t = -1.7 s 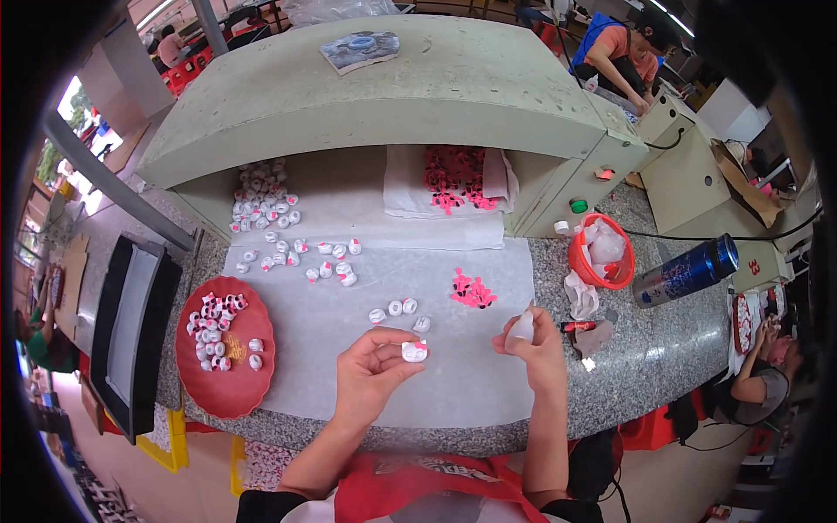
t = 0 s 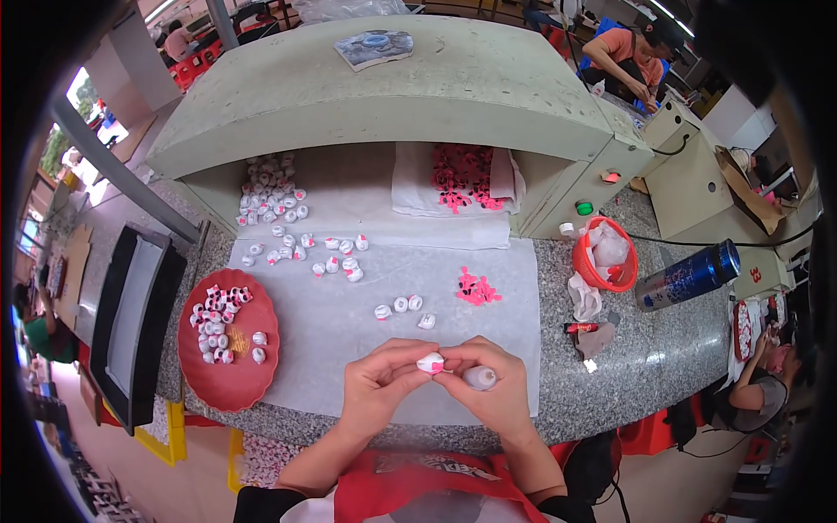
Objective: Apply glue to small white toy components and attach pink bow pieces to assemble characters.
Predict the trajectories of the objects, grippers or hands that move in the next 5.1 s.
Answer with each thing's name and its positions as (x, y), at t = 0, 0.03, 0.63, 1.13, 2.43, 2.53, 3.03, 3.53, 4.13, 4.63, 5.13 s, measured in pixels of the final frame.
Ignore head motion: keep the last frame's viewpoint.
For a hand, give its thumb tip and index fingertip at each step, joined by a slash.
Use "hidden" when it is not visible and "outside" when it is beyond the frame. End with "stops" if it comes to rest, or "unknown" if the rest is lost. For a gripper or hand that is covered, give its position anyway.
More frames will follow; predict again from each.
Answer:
small glue bottle: (480, 378) (480, 378) (478, 379) (484, 374) (474, 373) (474, 372) (477, 370) (465, 362) (472, 355) (493, 402) (485, 401)
white toy cat head: (429, 363) (430, 364) (428, 361) (436, 374) (431, 377) (432, 378) (434, 376) (292, 322) hidden hidden hidden
white toy cat head: (382, 311) (382, 311) (382, 311) (382, 311) (382, 311) (382, 311) (382, 311) (382, 311) (391, 320) (419, 343) (418, 346)
small pink bow piece: (437, 367) (437, 368) (435, 365) hidden (438, 375) (439, 376) (443, 375) (299, 319) hidden hidden hidden
left hand: (427, 376)/(430, 350) (428, 376)/(431, 350) (426, 369)/(427, 345) (432, 385)/(429, 355) (415, 382)/(433, 386) (416, 382)/(434, 386) (420, 388)/(433, 385) (297, 335)/(296, 327) (389, 328)/(388, 308) (422, 358)/(415, 325) (423, 359)/(415, 329)
right hand: (441, 371)/(446, 356) (441, 372)/(446, 356) (442, 373)/(443, 356) (442, 383)/(445, 365) (440, 387)/(446, 369) (441, 388)/(447, 368) (443, 386)/(453, 368) (436, 372)/(439, 347) (462, 372)/(473, 337) (484, 404)/(487, 379) (472, 399)/(479, 376)

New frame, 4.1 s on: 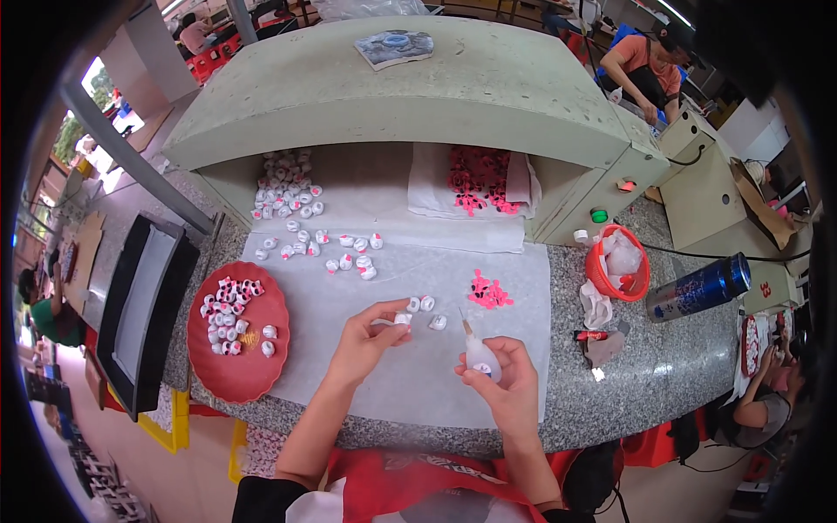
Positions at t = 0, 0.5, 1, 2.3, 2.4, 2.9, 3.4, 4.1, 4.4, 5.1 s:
small glue bottle: (481, 358) (500, 406) (493, 405) (499, 408) (498, 407) (496, 394) (511, 297) (506, 361) (500, 375) (477, 365)
white toy cat head: (403, 320) (430, 343) (429, 346) (430, 350) (428, 349) (430, 344) (444, 332) (455, 350) stops
left hand: (400, 328)/(399, 307) (432, 358)/(427, 325) (433, 359)/(426, 329) (429, 367)/(423, 334) (428, 368)/(422, 334) (425, 362)/(420, 330) (445, 345)/(444, 323) (451, 365)/(453, 335) (446, 367)/(451, 340) (435, 354)/(439, 336)
right hand: (471, 375)/(483, 340) (491, 407)/(496, 382) (480, 402)/(488, 379) (483, 407)/(491, 385) (485, 407)/(492, 385) (487, 394)/(490, 372) (506, 298)/(513, 295) (466, 359)/(471, 353) (462, 363)/(469, 358) (452, 358)/(459, 352)

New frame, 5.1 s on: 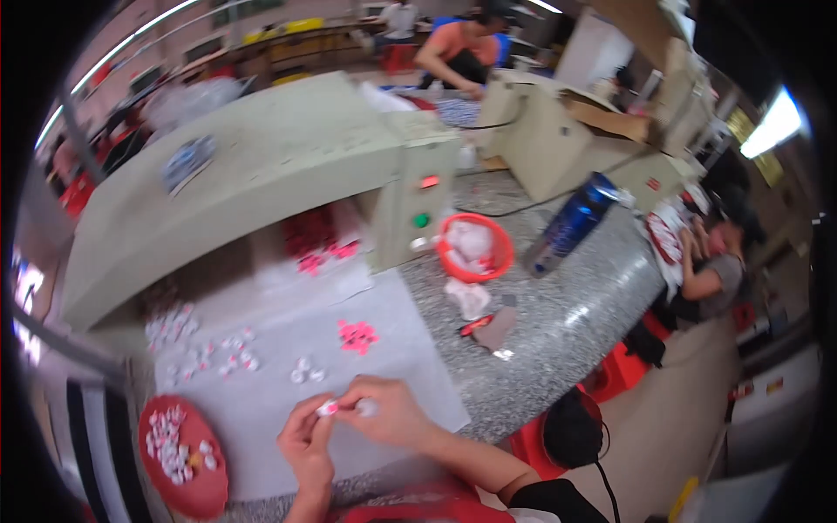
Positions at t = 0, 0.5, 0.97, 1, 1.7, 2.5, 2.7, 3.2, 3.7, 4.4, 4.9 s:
small glue bottle: (366, 408) (374, 403) (378, 407) (377, 407) (364, 400) (382, 438) (381, 438) (380, 442) (384, 440) (388, 436) (373, 347)
white toy cat head: (298, 377) (298, 377) (298, 377) (298, 377) (298, 377) (317, 408) (317, 409) (315, 410) (317, 412) (318, 414) (309, 416)
left hand: (328, 414)/(323, 398) (327, 416)/(316, 396) (338, 431)/(328, 412) (338, 432)/(327, 412) (298, 389)/(286, 376) (326, 416)/(306, 399) (325, 418)/(306, 401) (322, 420)/(306, 403) (325, 426)/(306, 403) (325, 428)/(305, 404) (315, 427)/(299, 407)
right hand: (340, 412)/(345, 404) (346, 415)/(342, 404) (344, 423)/(341, 414) (342, 423)/(340, 415) (350, 410)/(351, 389) (371, 439)/(368, 423) (370, 438)/(367, 422) (367, 443)/(364, 426) (370, 439)/(368, 424) (375, 435)/(372, 418) (375, 346)/(376, 340)

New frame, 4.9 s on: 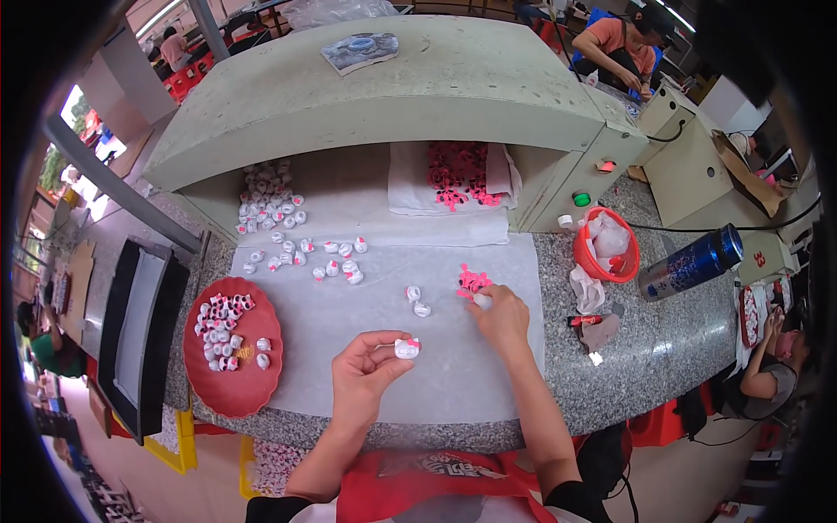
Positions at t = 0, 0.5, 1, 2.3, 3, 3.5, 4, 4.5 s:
small glue bottle: (483, 301) (476, 333) (495, 337) (480, 372) (478, 377) (475, 378) (484, 369) (451, 359)
white toy cat head: (407, 348) (421, 349) (414, 354) (431, 356) (435, 359) (433, 351) (435, 376) (387, 354)
small pink bow piece: hidden hidden (473, 339) (439, 359) (441, 362) (444, 349) hidden hidden
left hand: (408, 362)/(399, 335) (422, 364)/(415, 334) (417, 368)/(409, 341) (429, 369)/(432, 347) (430, 366)/(435, 348) (422, 355)/(425, 342) (435, 386)/(430, 367) (385, 366)/(380, 350)
right hand: (485, 300)/(488, 295) (473, 337)/(476, 326) (475, 342)/(475, 334) (446, 363)/(451, 353) (443, 371)/(451, 357) (442, 368)/(444, 356) (444, 379)/(445, 367) (419, 360)/(422, 355)

